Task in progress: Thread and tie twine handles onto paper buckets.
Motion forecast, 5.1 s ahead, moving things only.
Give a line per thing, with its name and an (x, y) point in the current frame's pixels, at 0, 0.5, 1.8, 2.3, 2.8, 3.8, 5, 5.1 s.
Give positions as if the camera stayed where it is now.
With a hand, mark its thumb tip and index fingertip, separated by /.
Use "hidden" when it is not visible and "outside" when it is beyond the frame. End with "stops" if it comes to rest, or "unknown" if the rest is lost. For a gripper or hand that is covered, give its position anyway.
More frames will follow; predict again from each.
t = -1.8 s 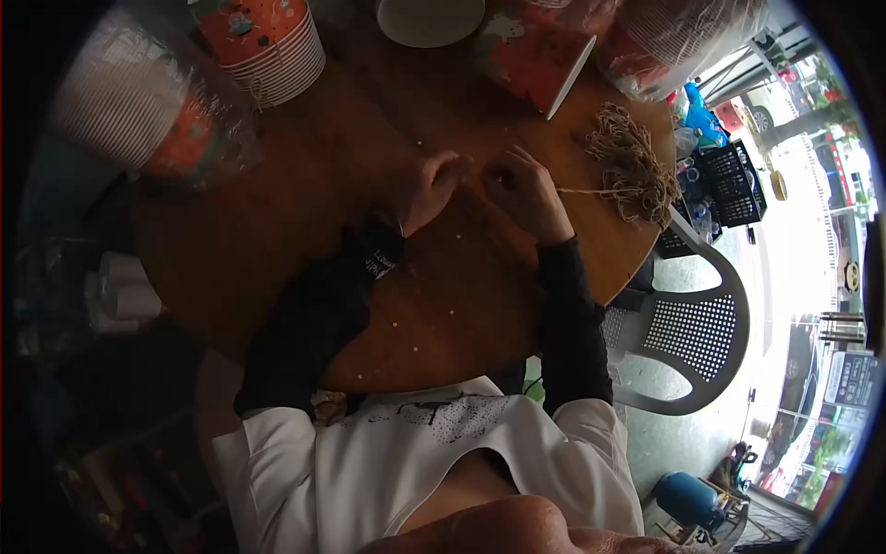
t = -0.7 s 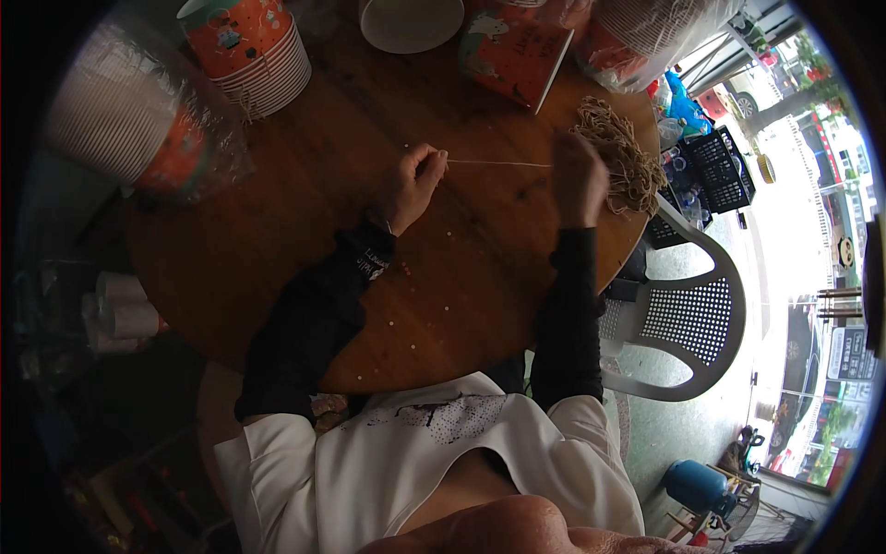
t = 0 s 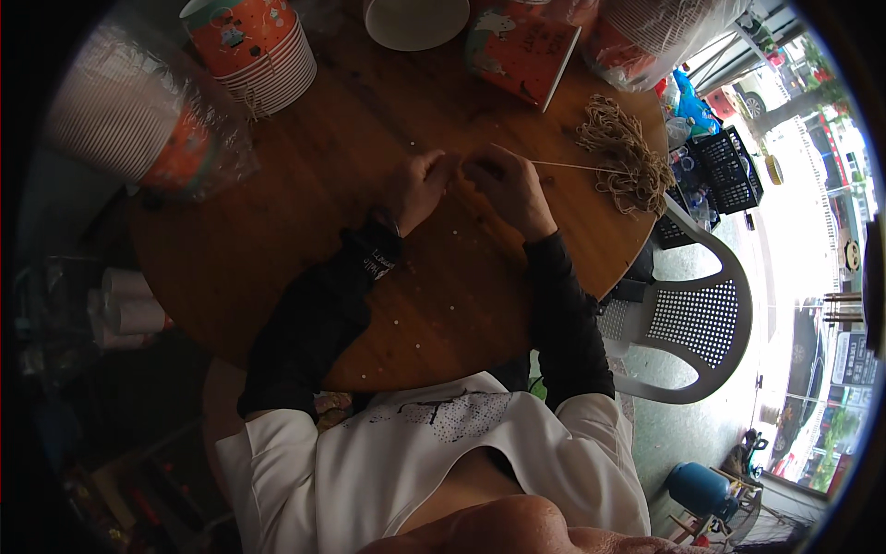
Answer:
orange printed paper bucket: (523, 55) (523, 55) (523, 55) (453, 97) (379, 85) (409, 85) stops
length of tan twine: (533, 162) (536, 161) hidden (534, 153) (510, 155) (511, 164) (516, 160) (519, 162)
left hand: (452, 154)/(452, 173) (457, 162)/(452, 160) (460, 164)/(454, 143) (427, 151)/(410, 128) (407, 121)/(400, 108) (412, 144)/(405, 138) (428, 154)/(422, 151) (430, 154)/(425, 150)
right hand: (471, 167)/(471, 164) (476, 168)/(480, 156) (566, 96)/(568, 88) (551, 121)/(546, 117) (442, 151)/(442, 153) (438, 151)/(440, 148) (455, 143)/(460, 139) (457, 143)/(461, 139)

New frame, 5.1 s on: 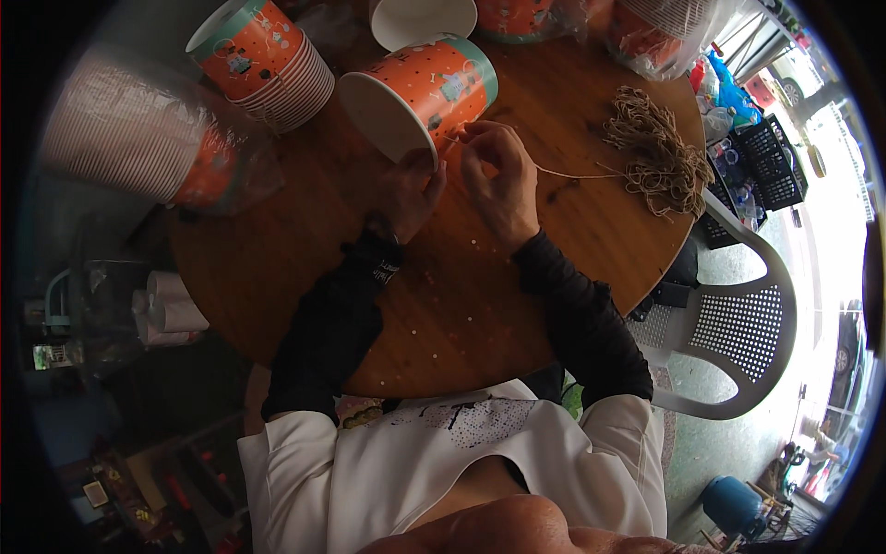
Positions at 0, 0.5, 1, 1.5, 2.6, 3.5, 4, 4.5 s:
orange printed paper bucket: (419, 100) (420, 101) (422, 100) (428, 97) (404, 98) (420, 81) (420, 82) (423, 124)
length of tan twine: (536, 166) (536, 166) (536, 163) (533, 158) (531, 153) (554, 161) (506, 157) (518, 230)
left hand: (446, 162)/(443, 158) (448, 165)/(444, 158) (448, 166)/(445, 161) (455, 176)/(453, 160) (458, 143)/(460, 135) (450, 145)/(464, 135) (433, 149)/(436, 137) (447, 187)/(455, 179)
right hand: (468, 151)/(473, 146) (467, 151)/(474, 145) (465, 151)/(472, 147) (452, 158)/(467, 144) (458, 163)/(461, 149) (489, 159)/(489, 145) (566, 164)/(566, 139) (495, 256)/(495, 243)

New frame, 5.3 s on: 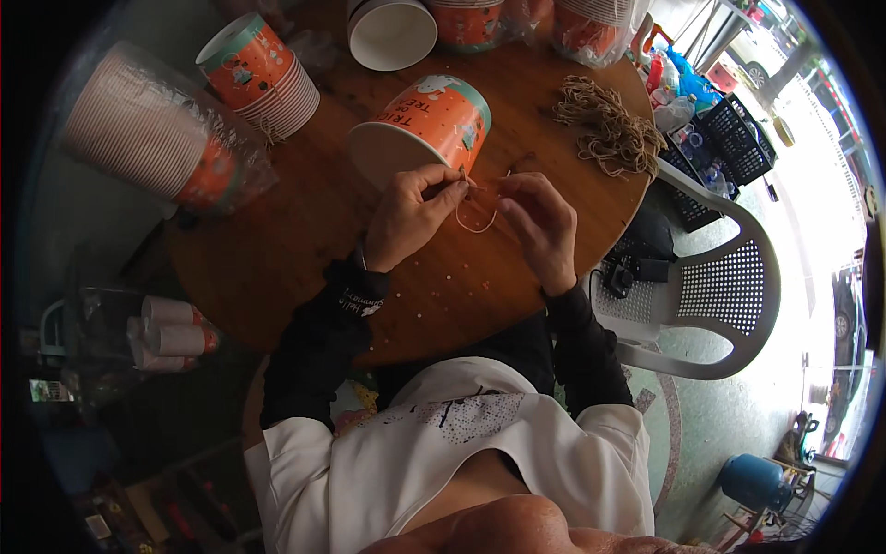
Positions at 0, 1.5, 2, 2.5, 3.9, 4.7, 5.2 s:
length of tan twine: (485, 229) (487, 226) (489, 226) (474, 203) (482, 219) (488, 219) (495, 208)
left hand: (466, 186)/(470, 187) (467, 173)/(474, 177) (472, 182)/(474, 172) (460, 174)/(466, 181) (444, 166)/(459, 174) (463, 176)/(471, 174) (465, 183)/(463, 179)
right hand: (499, 198)/(502, 183) (483, 186)/(485, 175) (485, 189)/(492, 181) (479, 185)/(480, 174) (471, 188)/(476, 171) (489, 168)/(491, 166) (512, 151)/(510, 153)

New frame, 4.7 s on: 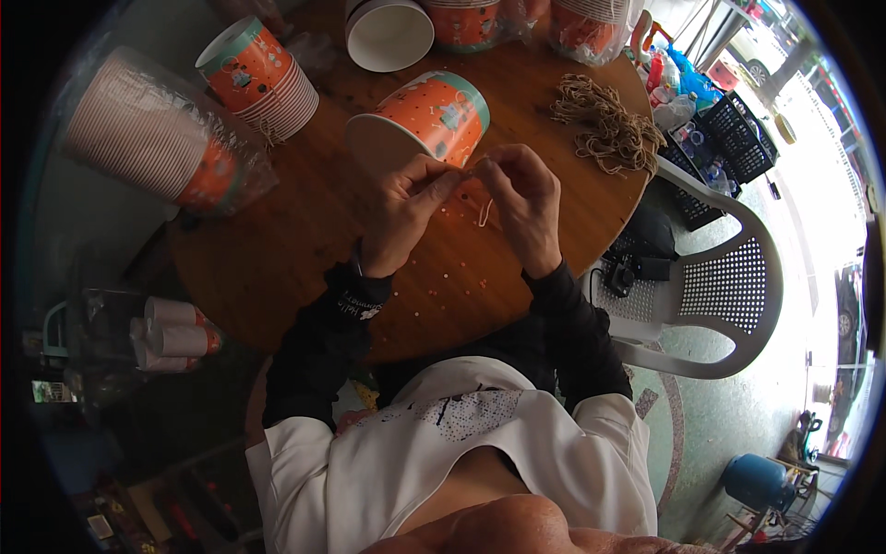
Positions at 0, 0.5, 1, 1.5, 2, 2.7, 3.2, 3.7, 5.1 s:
orange printed paper bucket: (421, 127) (424, 128) (421, 128) (437, 132) (459, 209) (463, 208) (476, 246) (464, 232) (406, 161)
length of tan twine: (483, 216) (490, 206) (484, 214) (482, 177) (515, 138) (432, 92) (428, 95) (399, 112) (435, 166)
left hand: (457, 173)/(466, 171) (459, 181)/(458, 177) (472, 183)/(474, 172) (459, 180)/(459, 170) (427, 170)/(429, 167) (390, 151)/(382, 152) (403, 166)/(400, 165) (450, 185)/(451, 165) (354, 181)/(358, 175)
right hand: (483, 166)/(485, 164) (506, 148)/(504, 150) (485, 175)/(487, 166) (505, 181)/(500, 171) (601, 123)/(601, 110) (487, 43)/(486, 30) outside (383, 25)/outside (548, 182)/(535, 184)

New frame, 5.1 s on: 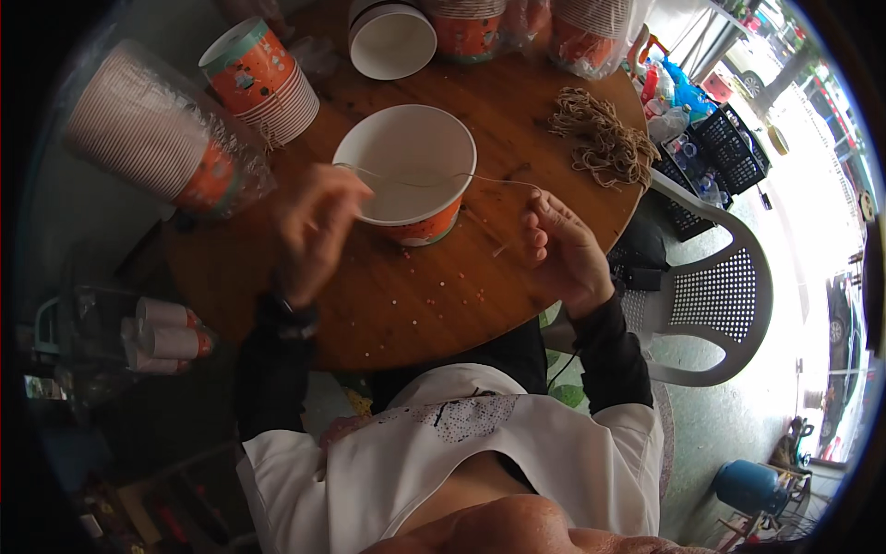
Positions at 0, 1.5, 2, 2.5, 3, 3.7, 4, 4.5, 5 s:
orange printed paper bucket: (407, 173) (407, 173) (411, 169) (415, 190) (422, 198) (435, 204) (446, 201) stops
length of tan twine: (436, 179) (444, 203) (461, 178) (437, 163) (435, 181) (468, 209) (428, 201) (417, 184) (424, 180)
left hand: (356, 192)/(360, 186) (462, 256)/(456, 250) (468, 214)/(461, 179) (402, 211)/(406, 179) (406, 239)/(420, 192) (450, 259)/(471, 219) (485, 258)/(488, 236) (495, 222)/(500, 211) (496, 223)/(500, 215)
right hand: (546, 197)/(533, 198) (478, 266)/(479, 250) (576, 117)/(581, 113) (477, 206)/(474, 203) (466, 211)/(473, 206) (488, 227)/(495, 217) (505, 236)/(512, 225) stops

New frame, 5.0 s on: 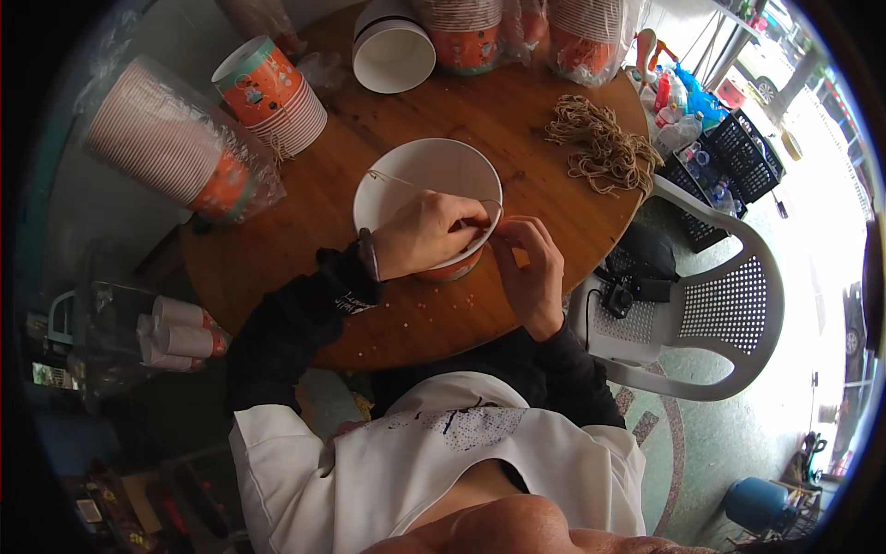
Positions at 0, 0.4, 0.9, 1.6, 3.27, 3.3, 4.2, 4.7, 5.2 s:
orange printed paper bucket: (428, 208) (433, 212) (426, 198) (425, 187) stops
length of tan twine: (413, 187) (411, 189) (437, 177) (439, 169) (422, 184) (423, 185) (428, 180) (429, 175) (434, 184)
left hand: (481, 228)/(486, 221) (476, 249)/(483, 243) (424, 204)/(432, 193) (422, 209)/(424, 206) (417, 209)/(422, 197) (419, 210)/(424, 196) (413, 208)/(417, 189) (414, 208)/(415, 188) (413, 213)/(413, 198)
right hand: (496, 238)/(499, 228) (518, 200)/(521, 188) (439, 230)/(447, 223) (431, 225)/(437, 193) (443, 236)/(432, 215) (439, 234)/(429, 212) (437, 218)/(431, 202) (433, 216)/(430, 204) (441, 219)/(439, 208)

